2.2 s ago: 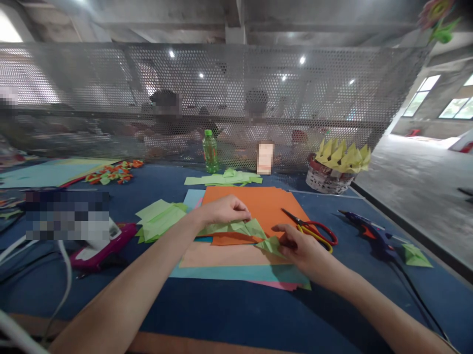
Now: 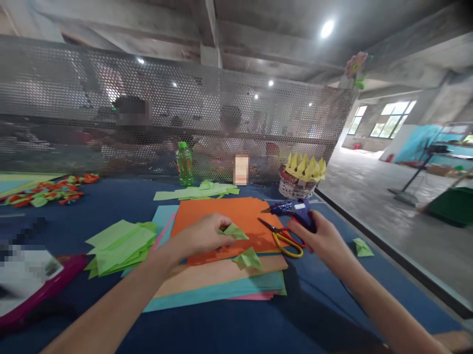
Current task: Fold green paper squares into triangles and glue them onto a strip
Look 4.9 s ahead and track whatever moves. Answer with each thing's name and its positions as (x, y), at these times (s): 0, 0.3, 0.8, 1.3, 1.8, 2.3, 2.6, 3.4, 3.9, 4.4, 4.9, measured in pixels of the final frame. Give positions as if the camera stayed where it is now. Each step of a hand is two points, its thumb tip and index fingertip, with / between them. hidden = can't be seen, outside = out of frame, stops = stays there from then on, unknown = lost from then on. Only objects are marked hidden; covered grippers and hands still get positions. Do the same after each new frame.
blue hot glue gun: hidden (279, 221) (281, 223) (285, 222) (285, 224) (288, 223) stops
green paper strip with triangles: (229, 232) (231, 231) (231, 230) (231, 227) (176, 246) (180, 241) (180, 241) (178, 241) (181, 247) (181, 251) (182, 251)
left hand: (235, 243)/(230, 243) (236, 239)/(228, 242) (236, 236)/(225, 241) (238, 232)/(229, 241) (239, 232)/(235, 240) (240, 230)/(239, 235) (240, 231)/(240, 235) (234, 229)/(238, 232) (241, 233)/(240, 238) (243, 232)/(240, 240) (243, 233)/(239, 243)

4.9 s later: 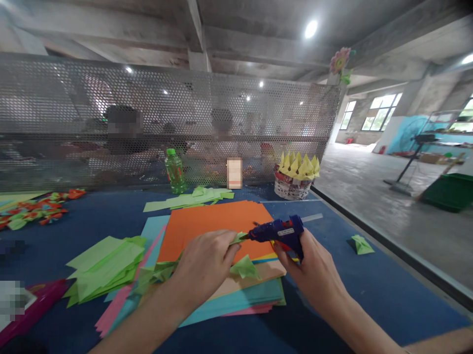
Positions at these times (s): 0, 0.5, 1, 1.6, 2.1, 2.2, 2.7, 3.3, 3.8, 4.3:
blue hot glue gun: (282, 231) (284, 229) (285, 227) (324, 233) (329, 235) (331, 234) (337, 240) stops
green paper strip with triangles: (169, 268) (168, 268) (166, 268) (165, 267) (154, 276) (152, 277) (156, 277) (152, 277) (154, 277) (153, 281)
folded green paper triangle: (245, 267) (245, 267) (245, 267) (245, 267) (245, 267) (245, 267) (245, 267) (243, 264) (249, 251) (248, 249)
left hand: (235, 242)/(232, 253) (236, 242)/(231, 254) (235, 241)/(232, 251) (232, 247)/(230, 256) (224, 251)/(219, 262) (224, 252)/(219, 263) (227, 255)/(222, 264) (229, 258)/(223, 266) (227, 258)/(224, 264) (230, 261)/(223, 270)
right hand: (282, 244)/(286, 241) (283, 242)/(287, 239) (287, 241)/(292, 239) (321, 237)/(334, 245) (330, 239)/(342, 246) (333, 238)/(345, 246) (285, 248)/(286, 243) (251, 273)/(255, 270) (251, 250)/(254, 254) (252, 252)/(254, 259)

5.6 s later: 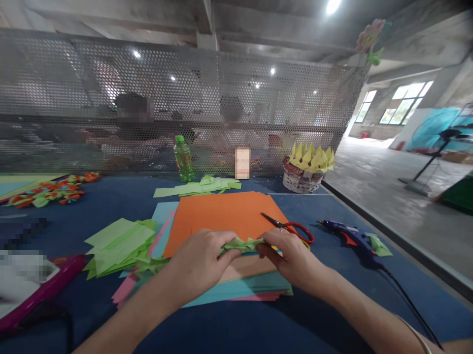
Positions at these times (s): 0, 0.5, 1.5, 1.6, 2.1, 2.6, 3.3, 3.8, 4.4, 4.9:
green paper strip with triangles: (161, 265) (161, 264) (164, 268) (164, 269) (169, 271) (180, 255) (184, 250) (173, 246) (200, 201) (196, 206)
folded green paper triangle: (253, 243) (253, 243) (259, 254) (260, 254) (258, 260) (255, 258) (257, 257) (254, 238) (239, 204) (229, 207)
left hand: (239, 248)/(236, 255) (239, 248)/(238, 253) (242, 256)/(240, 267) (242, 257)/(241, 265) (242, 259)/(239, 274) (236, 256)/(236, 271) (238, 254)/(237, 268) (239, 241)/(244, 228) (259, 277)/(265, 268) (258, 278)/(265, 269)
right hand: (261, 246)/(264, 258) (261, 246)/(264, 258) (250, 260)/(252, 260) (251, 260)/(251, 260) (253, 264)/(255, 270) (252, 264)/(252, 266) (251, 262)/(252, 265) (250, 243)/(251, 245) (233, 209)/(235, 208) (234, 208)/(237, 205)

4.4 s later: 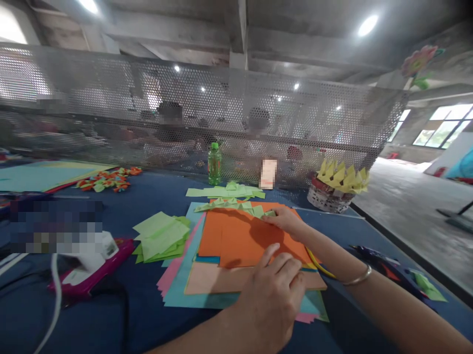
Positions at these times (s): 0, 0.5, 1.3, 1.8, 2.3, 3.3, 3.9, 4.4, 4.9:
folded green paper triangle: (268, 213) (257, 215) (271, 222) (271, 221) stops
left hand: (299, 292)/(303, 285) (297, 293)/(303, 285) (294, 283)/(296, 285) (263, 237)/(264, 225) (263, 240)/(264, 228) (260, 240)/(261, 227) (259, 239)/(260, 227) (255, 225)/(256, 213) (265, 219)/(265, 213)
right hand: (261, 217)/(262, 216) (261, 217)/(263, 214) (296, 242)/(286, 237) (268, 217)/(269, 212) (266, 222)/(266, 216) (264, 224)/(264, 217) (272, 220)/(272, 213) (385, 261)/(391, 262) (388, 270)/(400, 268)

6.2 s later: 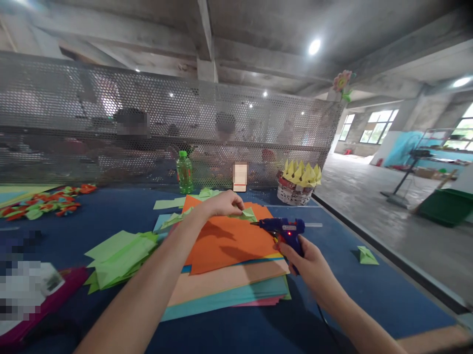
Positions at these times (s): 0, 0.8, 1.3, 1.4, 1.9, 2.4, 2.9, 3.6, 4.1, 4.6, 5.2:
blue hot glue gun: (285, 229) (280, 225) (280, 225) (282, 222) (285, 223) (284, 223) (284, 223) (286, 225) (333, 225) (338, 233) (332, 238)
folded green paper triangle: (249, 213) (253, 213) (255, 210) (255, 211) (255, 210) (254, 212) (255, 212) (255, 213) (255, 214) (256, 215) (259, 218)
left hand: (244, 215)/(244, 211) (250, 214)/(250, 210) (252, 211)/(252, 208) (252, 212)/(252, 208) (252, 212)/(253, 208) (253, 212)/(253, 208) (253, 211)/(253, 208) (254, 209)/(254, 204) (253, 210)/(250, 209) (250, 211)/(250, 212) (256, 215)/(255, 212)
right hand: (277, 241)/(283, 247) (271, 237)/(276, 241) (272, 235)/(275, 241) (274, 233)/(276, 239) (275, 234)/(278, 236) (275, 235)/(278, 240) (275, 235)/(277, 237) (278, 237)/(278, 239) (327, 236)/(331, 241) (336, 241)/(338, 243) (291, 227)/(290, 225)

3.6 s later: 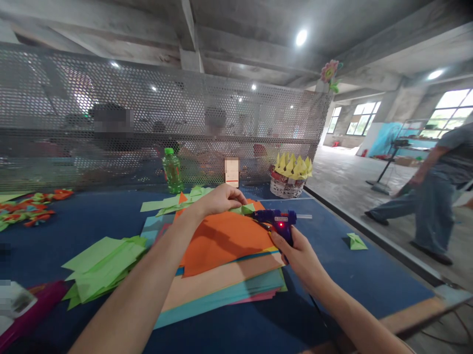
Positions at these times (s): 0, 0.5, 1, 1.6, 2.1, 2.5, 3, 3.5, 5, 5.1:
blue hot glue gun: (279, 219) (325, 215) (329, 222) (325, 229) stops
green paper strip with triangles: (183, 206) (183, 207) (187, 205) (187, 206) (188, 206) (188, 206) (191, 206) (236, 224) (220, 243) (220, 243)
folded green paper triangle: (248, 208) (248, 210) (249, 210) (252, 213) (251, 210) (250, 212) (253, 212) (250, 222) (249, 233) (249, 233)
right hand: (271, 231)/(272, 233) (319, 226)/(323, 231) (328, 230)/(330, 231) (285, 220)/(283, 218) (251, 214)/(248, 207) (255, 217)/(247, 210) (250, 216)/(253, 209) (249, 228)/(249, 215) (245, 239)/(245, 241) (246, 238)/(246, 240)

